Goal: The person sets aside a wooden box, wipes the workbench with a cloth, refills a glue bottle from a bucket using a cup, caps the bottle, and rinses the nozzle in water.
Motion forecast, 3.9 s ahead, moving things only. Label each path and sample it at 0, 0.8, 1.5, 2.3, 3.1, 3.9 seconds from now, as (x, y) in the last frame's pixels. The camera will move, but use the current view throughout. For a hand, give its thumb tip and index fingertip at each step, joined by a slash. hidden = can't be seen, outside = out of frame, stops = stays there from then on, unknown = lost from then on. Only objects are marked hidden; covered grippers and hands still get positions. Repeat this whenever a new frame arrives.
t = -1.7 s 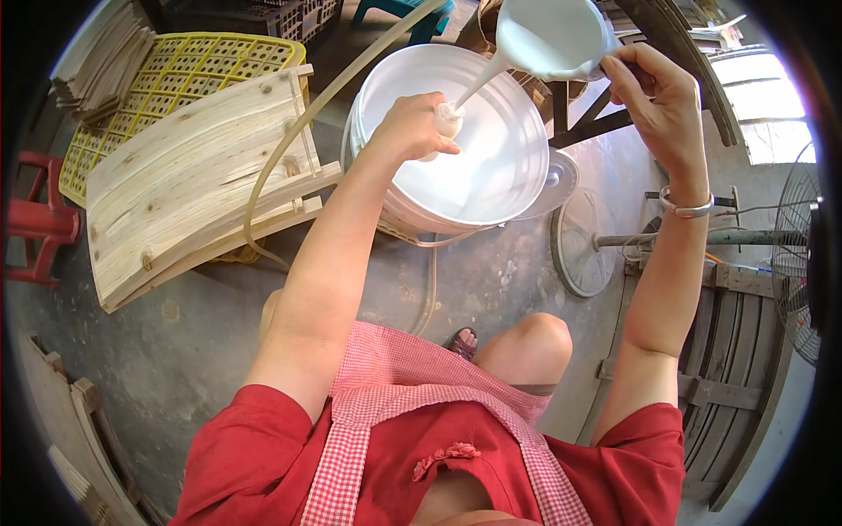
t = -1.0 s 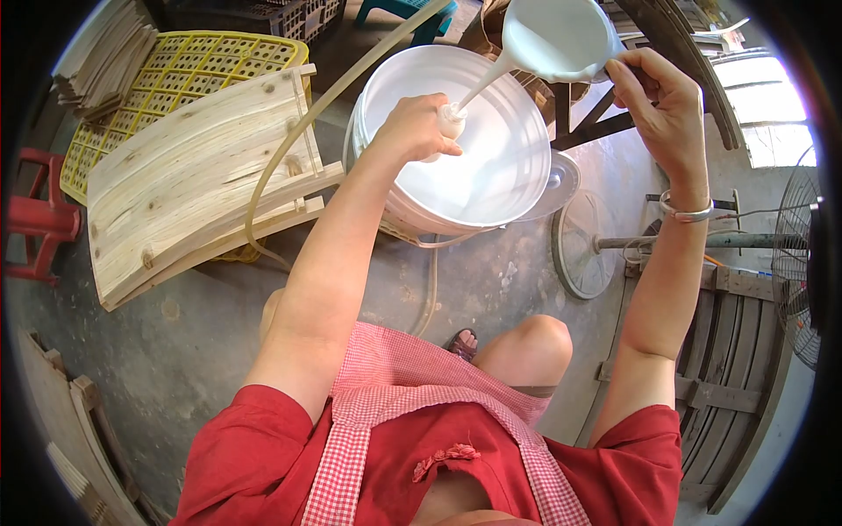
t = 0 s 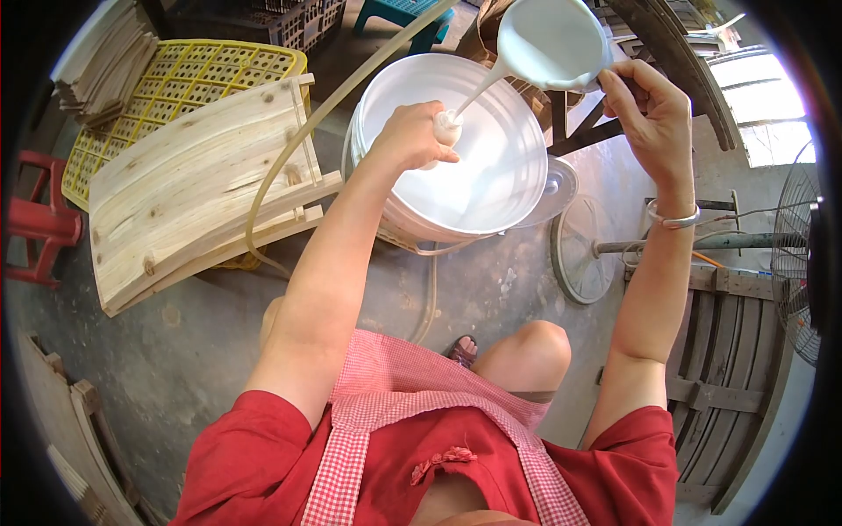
small white glue bottle: (446, 130) (447, 129) (447, 129) (447, 130) (445, 95) (451, 113)
plastic pouring cup with wire handle: (553, 43) (555, 46) (551, 49) (546, 54) (537, 84) (491, 199)
left hand: (454, 160)/(443, 125) (454, 156)/(448, 123) (457, 160)/(446, 126) (455, 158)/(448, 126) (470, 127)/(446, 81) (474, 142)/(456, 98)
right hand: (603, 77)/(601, 79) (600, 81)/(596, 84) (596, 84)/(592, 89) (590, 89)/(588, 95) (559, 122)/(563, 125) (510, 188)/(509, 183)

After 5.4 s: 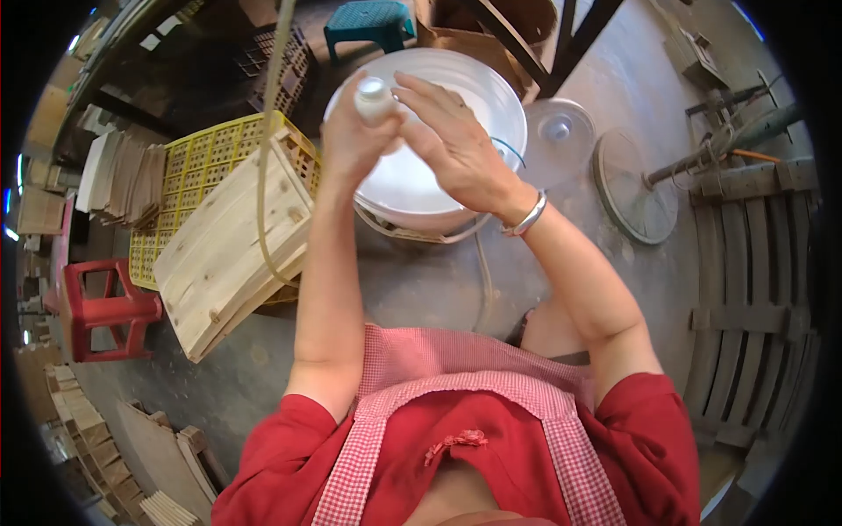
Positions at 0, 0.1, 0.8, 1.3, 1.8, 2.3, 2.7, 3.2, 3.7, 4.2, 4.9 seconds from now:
small white glue bottle: (375, 103) (359, 106) (344, 113) (326, 81) (242, 117) (348, 99) (496, 223) (530, 201) (520, 146) hidden hidden
round white bucket lid: (553, 142) (553, 142) (548, 151) (585, 155) (420, 112) (455, 131) (416, 114) stops
small pale block: hidden hidden hidden hidden hidden hidden hidden hidden (369, 287) outside outside
left hand: (401, 115)/(367, 77) (387, 114)/(352, 79) (376, 109)/(330, 79) (369, 89)/(325, 50) (298, 118)/(245, 70) (400, 120)/(361, 63) (490, 258)/(461, 182) (383, 231)/(358, 203) (373, 288)/(356, 269) unknown
right hand: (404, 139)/(400, 96) (422, 179)/(425, 144) (561, 133)/(571, 102) (628, 244)/(615, 199) (410, 193)/(371, 163) (418, 227)/(421, 114) (475, 247)/(517, 147) (507, 223)/(564, 131) (507, 174)/(554, 82) unknown

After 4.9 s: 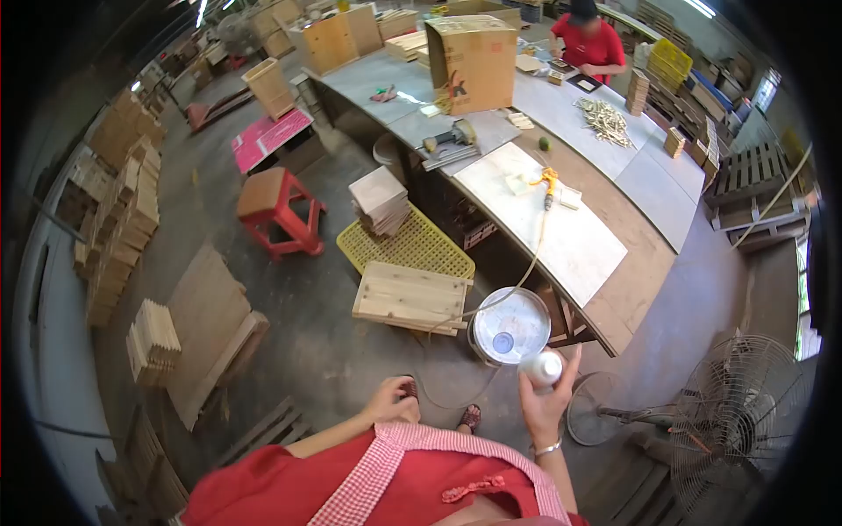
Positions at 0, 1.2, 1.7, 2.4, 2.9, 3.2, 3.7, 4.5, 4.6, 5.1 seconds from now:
small white glue bottle: (542, 368) (271, 202) (294, 160) (292, 109) (324, 73) (339, 66) (348, 55) (347, 46) (347, 45) (336, 36)
green nozzle cap: (382, 93) (382, 93) (382, 93) (382, 93) (382, 93) (384, 92) (387, 92) (353, 40) (355, 40) (340, 31)
left hand: (414, 401)/(410, 378) (65, 239)/(63, 243) (114, 133)/(109, 148) (191, 72)/(194, 66) (324, 77)/(330, 73) (341, 65)/(345, 64) (348, 55)/(354, 54) (347, 48)/(353, 44) (348, 46)/(352, 41) (331, 37)/(342, 36)
right hand: (525, 372)/(581, 343) (263, 212)/(286, 167) (285, 167)/(313, 136) (285, 113)/(308, 95) (318, 79)/(333, 64) (375, 83)/(384, 85) (374, 86)/(383, 88) (341, 36)/(348, 35) (344, 36)/(350, 35) (328, 29)/(332, 26)

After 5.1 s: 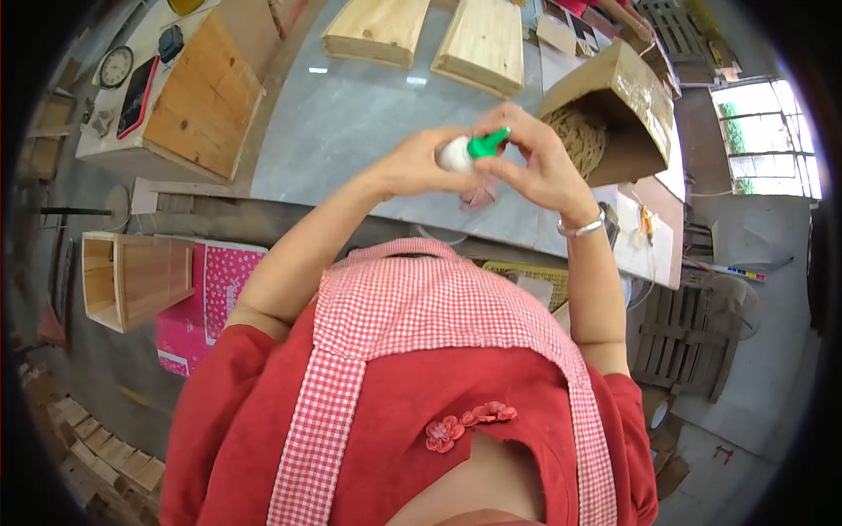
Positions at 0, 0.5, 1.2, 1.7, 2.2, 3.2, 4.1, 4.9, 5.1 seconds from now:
small white glue bottle: (457, 155) (449, 143) (461, 155) (461, 138) (460, 186) (451, 211) (425, 199) (448, 218) (439, 214)
green nozzle cap: (485, 145) (472, 135) (490, 147) (494, 127) (488, 188) (467, 214) (427, 186) (450, 200) (449, 194)
pink cloth: (478, 195) (478, 195) (478, 195) (478, 195) (478, 195) (478, 195) (469, 185) (533, 197) (464, 199)
left hand: (478, 183)/(478, 149) (479, 167)/(463, 134) (481, 191)/(484, 163) (485, 162)/(464, 139) (465, 229)/(463, 202) (474, 187)/(484, 200) (422, 178)/(434, 188) (454, 207)/(463, 220) (454, 196)/(468, 210)
right hand: (481, 168)/(480, 140) (452, 151)/(468, 123) (478, 171)/(477, 142) (454, 136)/(489, 133) (468, 207)/(487, 185) (452, 221)/(474, 200) (472, 201)/(475, 184) (528, 196)/(530, 194) (456, 203)/(471, 194)

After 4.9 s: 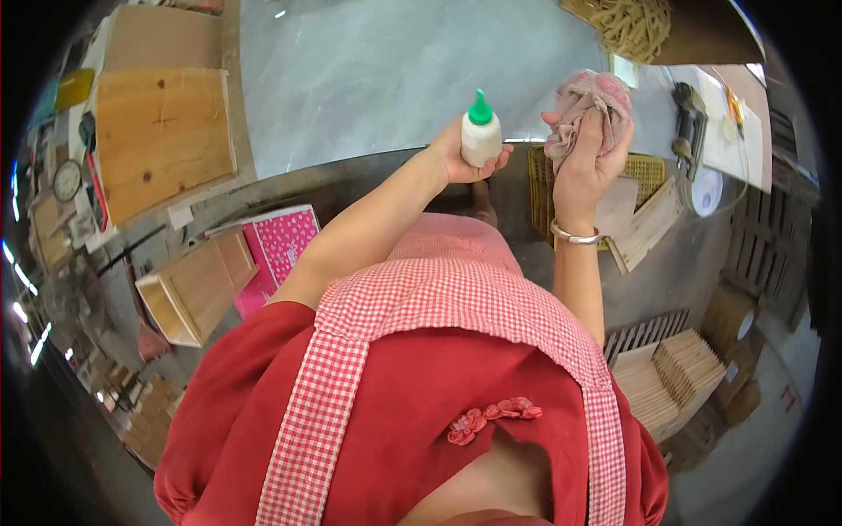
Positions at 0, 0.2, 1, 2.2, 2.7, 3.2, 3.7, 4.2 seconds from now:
small white glue bottle: (480, 138) (462, 142) (466, 198) (486, 105) stops
green nozzle cap: (480, 109) (471, 107) (456, 196) (482, 108) stops
pink cloth: (588, 112) (479, 128) (528, 192) hidden (495, 129) (493, 127) (491, 124) (501, 117)
left hand: (485, 121)/(502, 137) (477, 112)/(501, 127) (476, 184)/(476, 198) (493, 100)/(497, 93) (487, 114)/(489, 100) (488, 95)/(494, 87) (482, 81)/(485, 94) (489, 89)/(498, 95)
right hand: (580, 111)/(583, 104) (470, 137)/(491, 116) (518, 191)/(522, 188) (492, 97)/(489, 92) (485, 112)/(487, 113) (501, 96)/(503, 91) (492, 111)/(496, 108) (498, 107)/(507, 102)

